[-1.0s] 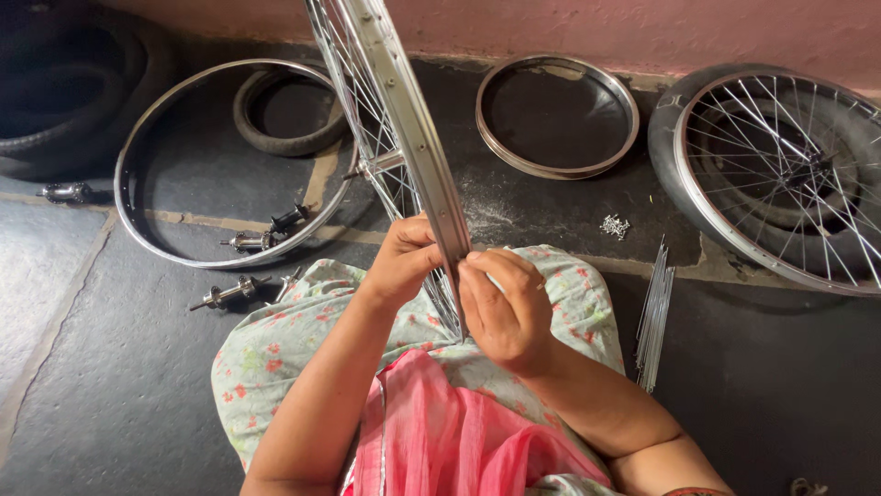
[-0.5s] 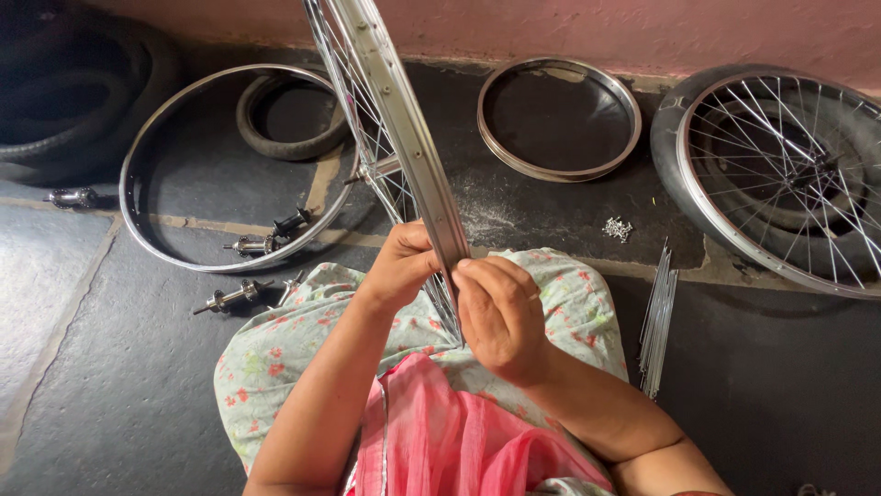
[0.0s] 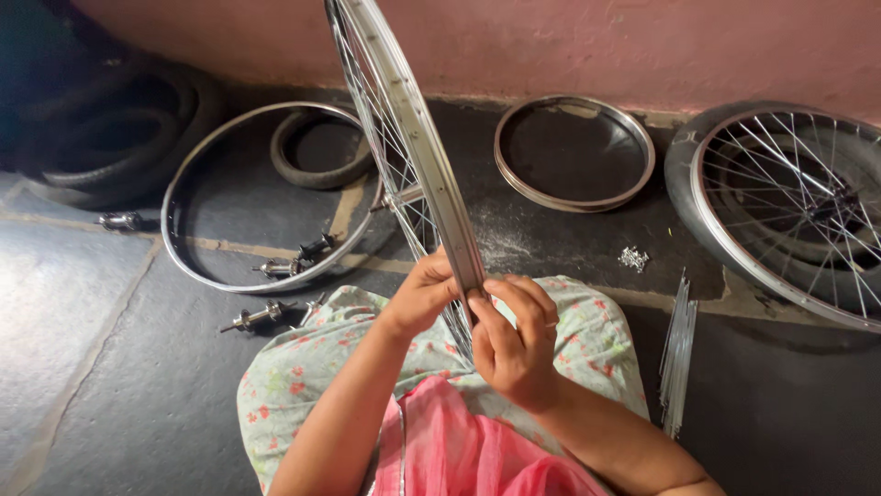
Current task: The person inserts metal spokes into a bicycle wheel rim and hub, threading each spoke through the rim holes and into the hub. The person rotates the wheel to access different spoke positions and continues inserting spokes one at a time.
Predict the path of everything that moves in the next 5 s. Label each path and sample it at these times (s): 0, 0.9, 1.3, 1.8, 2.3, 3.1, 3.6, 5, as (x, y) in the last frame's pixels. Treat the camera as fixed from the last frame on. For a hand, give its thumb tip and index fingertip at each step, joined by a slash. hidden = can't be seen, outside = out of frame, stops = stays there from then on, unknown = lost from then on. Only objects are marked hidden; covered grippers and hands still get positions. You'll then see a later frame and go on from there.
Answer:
silver spoked bicycle wheel without tire: (410, 193) (413, 195) (413, 194) (412, 195) (411, 190) (367, 177) (379, 178) (379, 185)
left hand: (466, 285)/(479, 290) (468, 280)/(480, 282) (464, 283)/(476, 278) (465, 283)/(475, 285) (439, 264)/(449, 232) (273, 289)/(263, 235) (264, 283)/(260, 234) (235, 311)/(236, 265)
right hand: (485, 312)/(476, 294) (468, 341)/(505, 303) (469, 342)/(503, 307) (467, 341)/(500, 305) (450, 340)/(486, 281) (420, 378)/(407, 323) (426, 382)/(410, 334) (465, 162)/(446, 131)

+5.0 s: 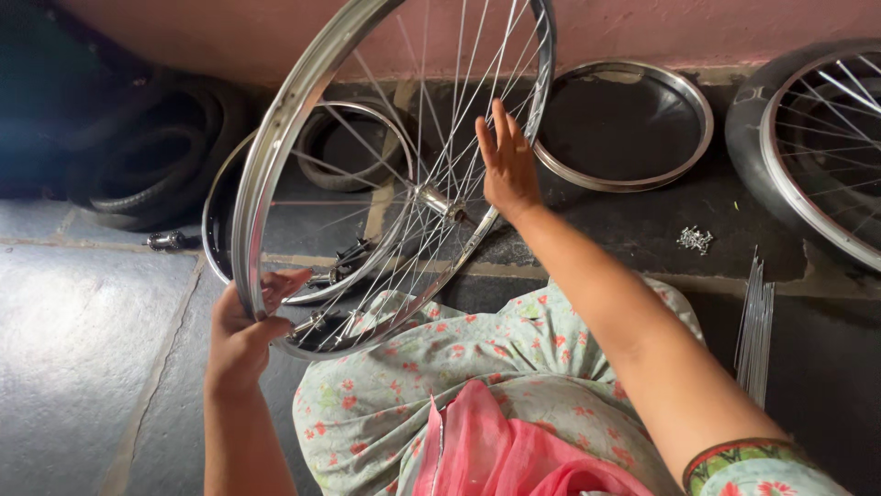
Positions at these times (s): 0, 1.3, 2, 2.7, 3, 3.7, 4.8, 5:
silver spoked bicycle wheel without tire: (413, 186) (427, 168) (360, 176) (486, 94) (766, 115) outside outside outside
left hand: (282, 330)/(278, 285) (306, 290)/(302, 240) (332, 284)/(293, 240) (495, 337)/(456, 281) (625, 291)/(598, 219) (755, 291)/(734, 265) (567, 329)/(590, 303) (362, 322)/(364, 293)
right hand: (500, 148)/(479, 118) (419, 238)/(385, 219) (460, 294)/(464, 293) (583, 220)/(576, 230) (823, 293)/(820, 301) outside outside outside

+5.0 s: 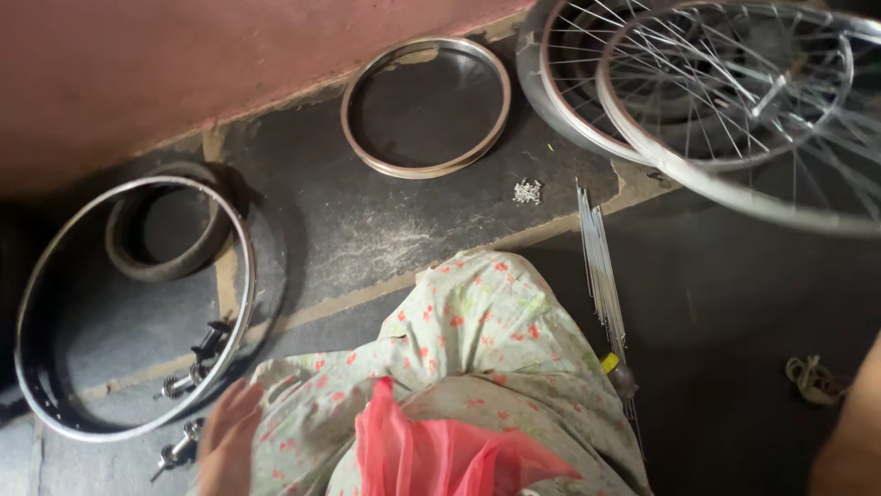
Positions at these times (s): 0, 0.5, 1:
silver spoked bicycle wheel without tire: (778, 99) (701, 137) (627, 174)
left hand: (246, 412)/(241, 379) (214, 473)/(193, 462) (216, 458)/(198, 445)

